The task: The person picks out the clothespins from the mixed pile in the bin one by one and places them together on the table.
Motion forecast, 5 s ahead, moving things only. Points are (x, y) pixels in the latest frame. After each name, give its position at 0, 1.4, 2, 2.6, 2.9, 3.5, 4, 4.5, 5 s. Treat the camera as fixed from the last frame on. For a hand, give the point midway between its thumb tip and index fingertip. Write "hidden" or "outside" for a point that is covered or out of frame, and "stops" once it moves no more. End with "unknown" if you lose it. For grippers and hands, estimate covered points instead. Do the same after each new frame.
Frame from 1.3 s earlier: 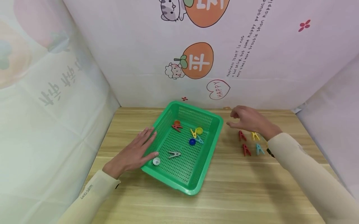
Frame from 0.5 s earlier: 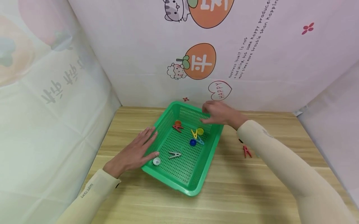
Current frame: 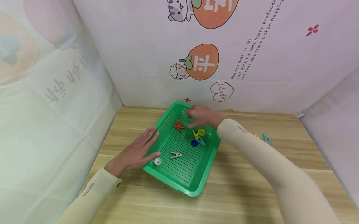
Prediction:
red clothespin: (179, 129) (177, 127) (181, 124) (194, 117) (204, 117) (227, 120) (244, 126) (253, 136) (256, 151)
right hand: (192, 123) (186, 132) (191, 127) (203, 122) (212, 122) (233, 125) (249, 132) (259, 142) (261, 158)

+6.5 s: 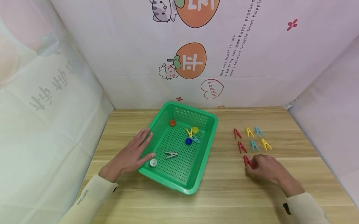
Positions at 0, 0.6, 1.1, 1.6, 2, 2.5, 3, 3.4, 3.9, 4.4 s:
right hand: (253, 169) (255, 161) (244, 141) (222, 129) (208, 124) (198, 121) (193, 127) (193, 129) (192, 131) (189, 134)

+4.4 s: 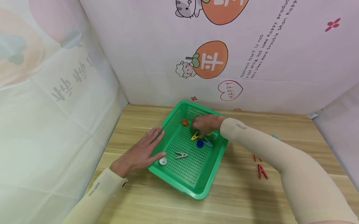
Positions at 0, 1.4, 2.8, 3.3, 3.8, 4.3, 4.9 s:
yellow clothespin: (196, 136) (216, 121) (273, 131) (285, 147) (285, 161) (280, 170) (279, 172)
right hand: (202, 136) (224, 123) (279, 139) (291, 154) (289, 168) (285, 178) (283, 179)

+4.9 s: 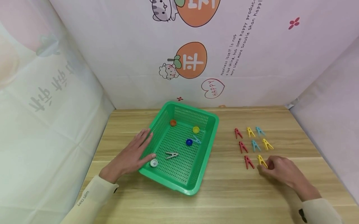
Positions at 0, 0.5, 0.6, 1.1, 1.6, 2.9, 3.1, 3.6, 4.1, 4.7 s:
right hand: (267, 168) (268, 166) (269, 164) (260, 141) (224, 123) (181, 142) (180, 146) (179, 151) (177, 154) (173, 144)

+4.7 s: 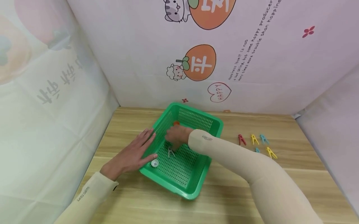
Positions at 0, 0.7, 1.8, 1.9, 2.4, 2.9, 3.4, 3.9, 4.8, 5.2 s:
white clothespin: (171, 152) (166, 151) (179, 139) (181, 136) (204, 129) (240, 134) (273, 147) (282, 161) (280, 167) (282, 168)
right hand: (176, 146) (172, 154) (190, 142) (193, 140) (214, 134) (248, 141) (279, 156) (289, 169) (287, 173) (279, 150)

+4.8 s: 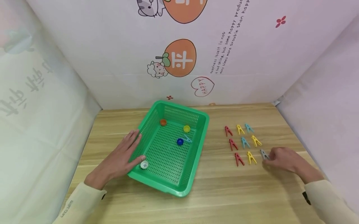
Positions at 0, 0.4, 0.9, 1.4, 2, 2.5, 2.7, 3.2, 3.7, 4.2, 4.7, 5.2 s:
light blue clothespin: (187, 139) (187, 139) (187, 139) (187, 139) (187, 139) (187, 139) (187, 139) (175, 141) (176, 140) (176, 139) (181, 126) (200, 114)
right hand: (272, 160) (263, 139) (230, 121) (199, 119) (194, 130) (196, 136) (193, 139) (182, 139) (185, 139) (186, 140) (191, 128) (209, 118)

